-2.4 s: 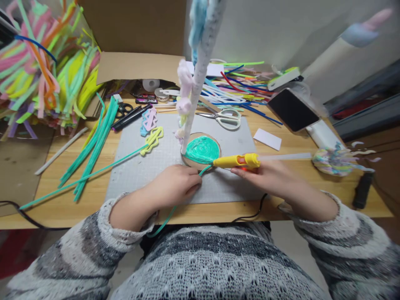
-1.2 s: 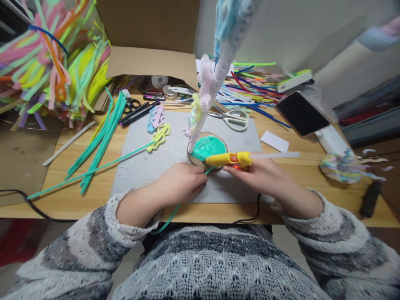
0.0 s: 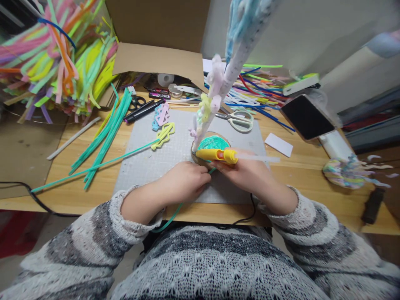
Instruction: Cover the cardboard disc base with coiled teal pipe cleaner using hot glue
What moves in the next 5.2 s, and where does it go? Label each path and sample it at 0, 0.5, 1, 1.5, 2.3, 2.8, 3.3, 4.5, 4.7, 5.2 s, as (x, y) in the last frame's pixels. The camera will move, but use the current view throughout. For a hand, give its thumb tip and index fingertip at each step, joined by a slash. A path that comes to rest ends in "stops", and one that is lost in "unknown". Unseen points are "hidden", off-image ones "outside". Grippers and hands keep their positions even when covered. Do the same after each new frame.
yellow hot glue gun: (219, 155) (263, 149) (266, 149) stops
teal pipe cleaner: (178, 211) (177, 212) (178, 203) (174, 196) (154, 194) (192, 155) (191, 151) (194, 153) stops
left hand: (205, 184)/(201, 187) (204, 183)/(206, 184) (198, 174)/(205, 172) (196, 165)/(196, 167) (196, 162)/(190, 162) (192, 155)/(187, 156) (192, 151)/(193, 150) unknown
right hand: (211, 162)/(216, 165) (257, 154)/(248, 158) unknown

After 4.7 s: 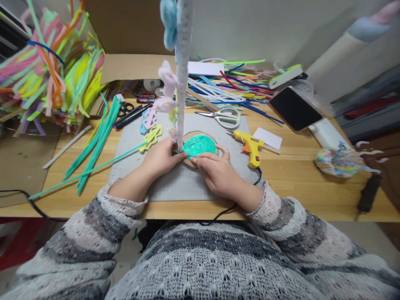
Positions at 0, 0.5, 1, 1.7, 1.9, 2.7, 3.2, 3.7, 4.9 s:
left hand: (186, 155)/(182, 146) (187, 155)/(182, 147) (193, 158)/(183, 145) (190, 157)/(183, 145) (190, 157)/(183, 145) (187, 155)/(184, 146) (184, 153)/(188, 136) unknown
right hand: (208, 173)/(194, 169) (217, 166)/(211, 170) (211, 169)/(202, 171) (207, 159)/(206, 159) (208, 160)/(206, 159) (203, 159)/(205, 159) (202, 161)/(209, 149) (210, 155)/(208, 143) (201, 167)/(195, 161)

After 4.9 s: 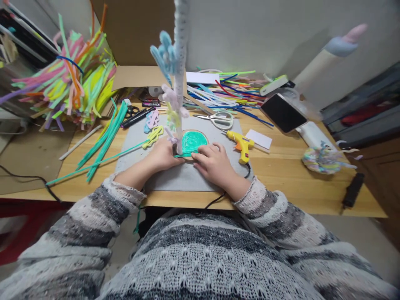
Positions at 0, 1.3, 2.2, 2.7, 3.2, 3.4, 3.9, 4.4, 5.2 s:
yellow hot glue gun: (242, 142) (242, 142) (242, 142) (242, 142) (242, 142) (242, 142) (242, 142) (243, 142) (261, 146)
teal pipe cleaner: (179, 156) (178, 189) (200, 152) (197, 150) (195, 152) (147, 207) (188, 158) (200, 160) (200, 160)
left hand: (186, 159)/(187, 141) (198, 160)/(202, 156) (199, 154)/(197, 154) (198, 149)/(193, 145) (196, 148)/(188, 122) (198, 150)/(191, 123) (187, 163)/(183, 133) (194, 167)/(192, 168) (192, 167)/(192, 168)
right hand: (197, 162)/(192, 157) (212, 152)/(205, 152) (207, 150)/(205, 154) (206, 151)/(204, 153) (206, 152)/(203, 151) (207, 153)/(201, 149) (213, 145)/(203, 144) (239, 151)/(246, 154) (261, 151)/(250, 156)

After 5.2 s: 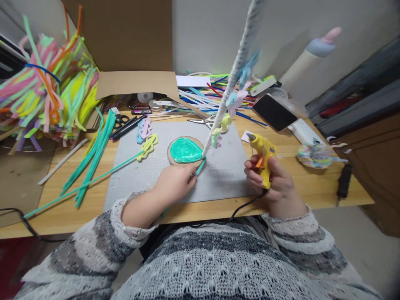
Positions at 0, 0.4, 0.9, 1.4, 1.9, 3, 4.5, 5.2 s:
yellow hot glue gun: (262, 151) (238, 161) (232, 162) (230, 161) (225, 163) (205, 166) (194, 164) (188, 161)
left hand: (192, 177)/(192, 177) (192, 177)/(192, 176) (193, 177)/(192, 177) (193, 176)/(189, 180) (192, 177)/(188, 180) (191, 180)/(186, 182) (188, 183)/(188, 185) (188, 182)/(187, 187)
right hand: (264, 157)/(253, 161) (231, 170)/(230, 168) (224, 167)/(225, 169) (222, 167)/(224, 170) (216, 169)/(217, 170) (199, 173)/(202, 172) (190, 170)/(198, 169) (188, 168)/(189, 170)

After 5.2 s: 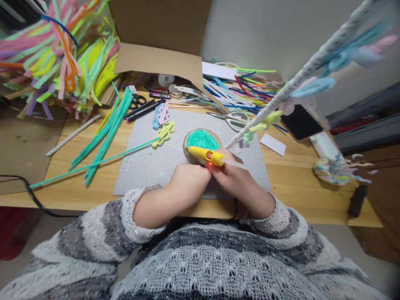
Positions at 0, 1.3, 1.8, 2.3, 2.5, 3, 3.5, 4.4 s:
yellow hot glue gun: (208, 155) (261, 145) (266, 148) stops
teal pipe cleaner: hidden (203, 163) (196, 157) (194, 162) (195, 161) (194, 154) (193, 155) (190, 154)
left hand: (202, 177)/(200, 181) (192, 165)/(193, 167) (193, 159)/(189, 161) (191, 165)/(188, 164) (191, 165)/(187, 164) (192, 155)/(185, 157) (191, 154)/(183, 156) (187, 151)/(184, 153)
right hand: (207, 162)/(207, 164) (251, 147)/(254, 149) (220, 155)/(215, 153) (219, 155)/(216, 153) (215, 156)/(215, 152) stops

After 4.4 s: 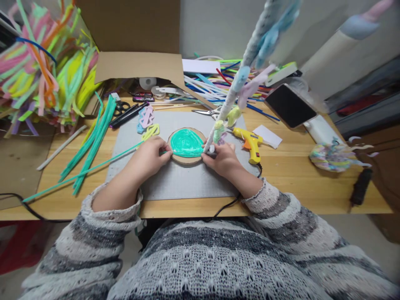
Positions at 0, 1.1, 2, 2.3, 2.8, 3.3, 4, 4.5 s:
teal pipe cleaner: (175, 155) (182, 157) (182, 158) (182, 158) (182, 157) (173, 158) (152, 186) (152, 186)
left hand: (171, 152)/(169, 154) (177, 158)/(175, 162) (178, 156)/(176, 159) (178, 156)/(176, 159) (179, 157)/(176, 160) (179, 158)/(177, 158) (172, 146)/(179, 128) (177, 149)/(190, 127)
right hand: (202, 155)/(202, 152) (217, 150)/(213, 151) (203, 159)/(192, 155) (203, 162)/(191, 157) (200, 165)/(187, 157) (200, 166)/(185, 159) (200, 166)/(186, 160) (216, 177)/(202, 149)

